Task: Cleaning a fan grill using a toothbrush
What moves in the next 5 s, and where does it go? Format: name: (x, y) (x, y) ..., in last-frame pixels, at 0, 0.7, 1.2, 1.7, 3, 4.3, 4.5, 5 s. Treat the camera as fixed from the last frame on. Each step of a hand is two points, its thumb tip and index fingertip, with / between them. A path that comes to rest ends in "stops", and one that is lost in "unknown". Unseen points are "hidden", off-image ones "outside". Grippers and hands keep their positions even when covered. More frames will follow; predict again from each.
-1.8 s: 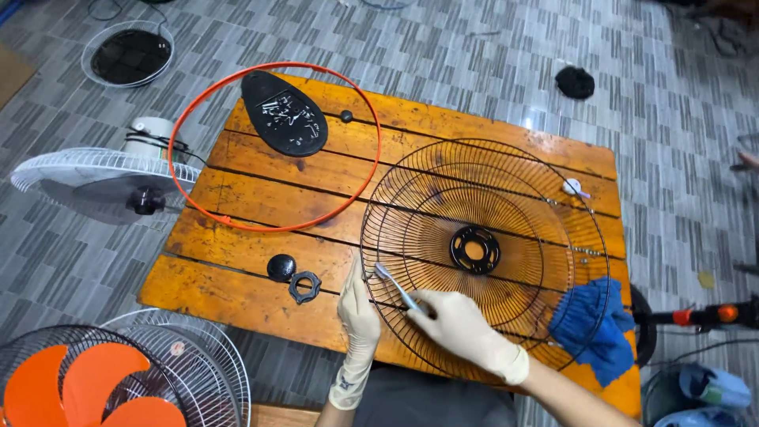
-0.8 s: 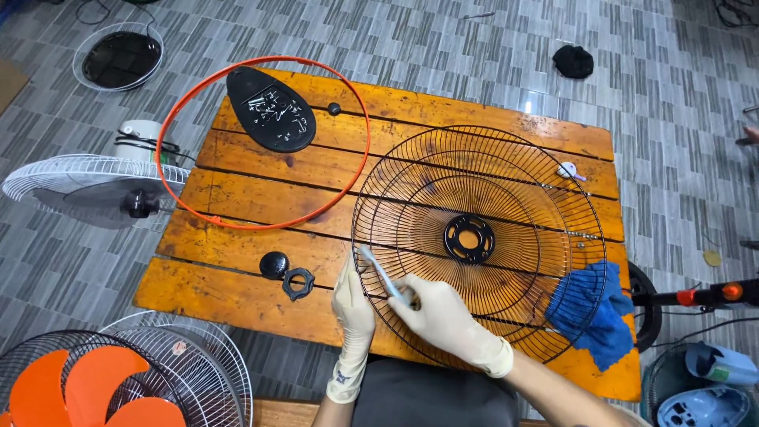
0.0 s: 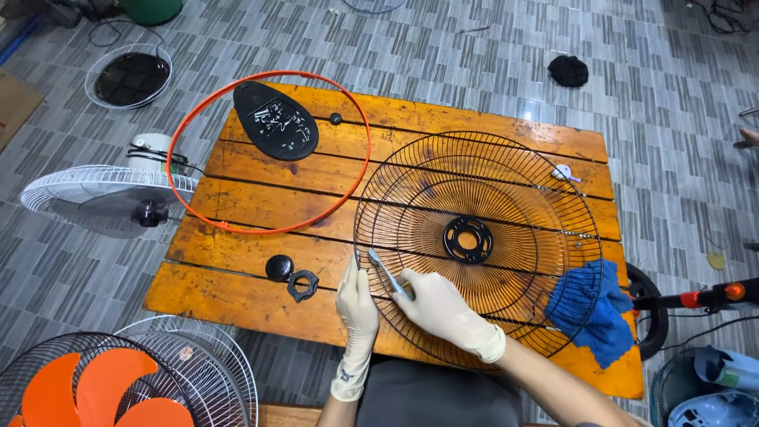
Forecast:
light blue toothbrush: (390, 278) (379, 269) (380, 263) (384, 263) (381, 252) (377, 234) (368, 243) (379, 241)
right hand: (396, 298)/(398, 287) (384, 291)/(391, 281) (385, 284)/(388, 275) (384, 283)/(393, 273) (385, 274)/(390, 263) (380, 256)/(390, 247) (373, 266)/(381, 254) (376, 262)/(385, 251)

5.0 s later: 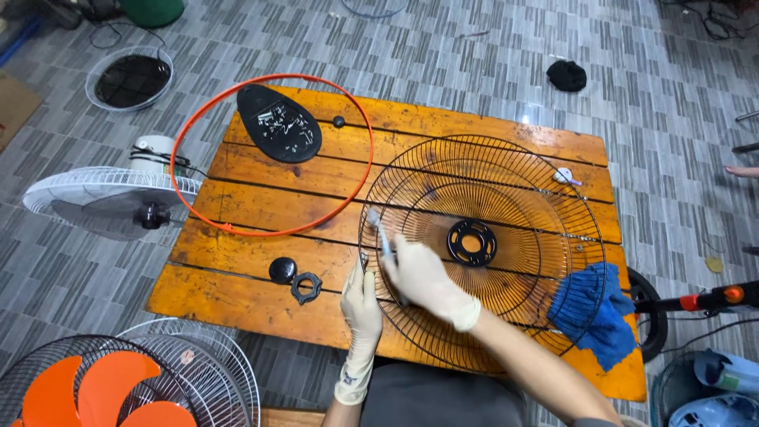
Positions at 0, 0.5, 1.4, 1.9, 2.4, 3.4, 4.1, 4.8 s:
light blue toothbrush: (384, 243) (385, 247) (386, 231) (389, 242) (388, 237) (388, 225) (393, 229) (395, 224)
right hand: (381, 265)/(390, 254) (378, 259)/(391, 252) (379, 241)/(394, 233) (383, 252)/(394, 243) (380, 248)/(392, 241) (382, 235)/(394, 228) (387, 236)/(398, 227) (393, 227)/(400, 226)

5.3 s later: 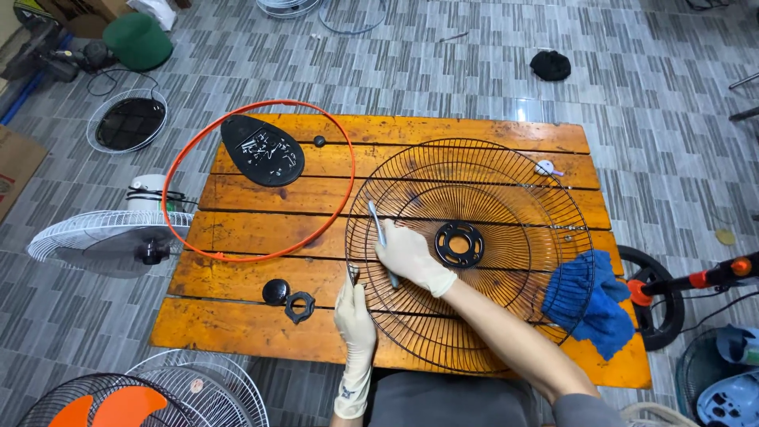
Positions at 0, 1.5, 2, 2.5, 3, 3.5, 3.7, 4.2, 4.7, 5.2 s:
light blue toothbrush: (381, 237) (386, 230) (384, 229) (380, 216) (388, 216) (388, 224) (387, 221) (385, 212) (390, 222) (388, 221)
right hand: (376, 240)/(385, 241) (384, 228)/(391, 230) (382, 228)/(388, 230) (376, 216)/(383, 223) (383, 214)/(393, 220) (383, 219)/(392, 226) (381, 218)/(391, 222) (379, 212)/(391, 219) (383, 219)/(394, 220) (382, 218)/(390, 224)

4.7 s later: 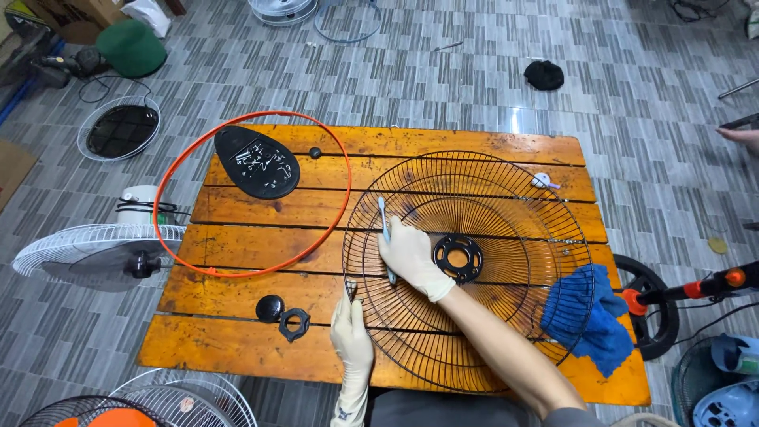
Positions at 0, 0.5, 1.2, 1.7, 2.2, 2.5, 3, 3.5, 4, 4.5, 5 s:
light blue toothbrush: (387, 236) (385, 234) (389, 218) (389, 230) (389, 226) (390, 217) (393, 221) (392, 226) (393, 218) (395, 216) (399, 223)
right hand: (380, 233)/(391, 233) (379, 232)/(387, 237) (383, 217)/(394, 226) (385, 225)/(392, 229) (385, 220)/(394, 226) (384, 214)/(394, 223) (389, 218)/(398, 228) (389, 222)/(396, 230) (387, 215)/(398, 224) (390, 213)/(400, 222) (395, 219)/(401, 226)

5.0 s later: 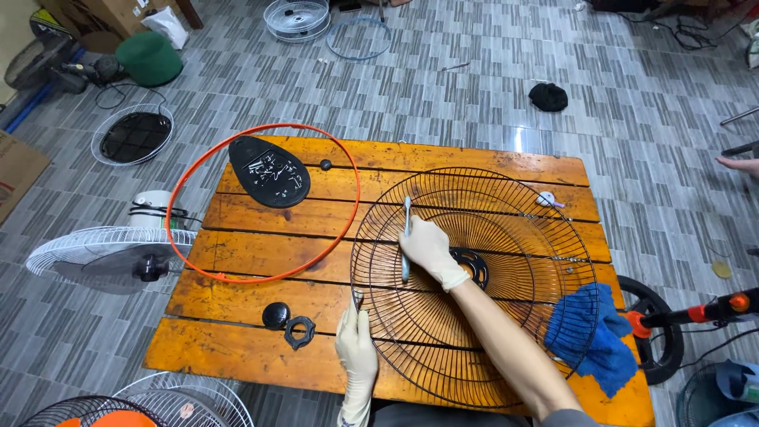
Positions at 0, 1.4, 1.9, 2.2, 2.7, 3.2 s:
light blue toothbrush: (407, 235) (415, 218) (411, 227) (411, 226) (412, 217) (417, 229)
right hand: (403, 231)/(409, 238) (411, 213)/(419, 226) (407, 223)/(412, 233) (407, 221)/(413, 232) (407, 211)/(417, 223) (413, 225)/(417, 232)

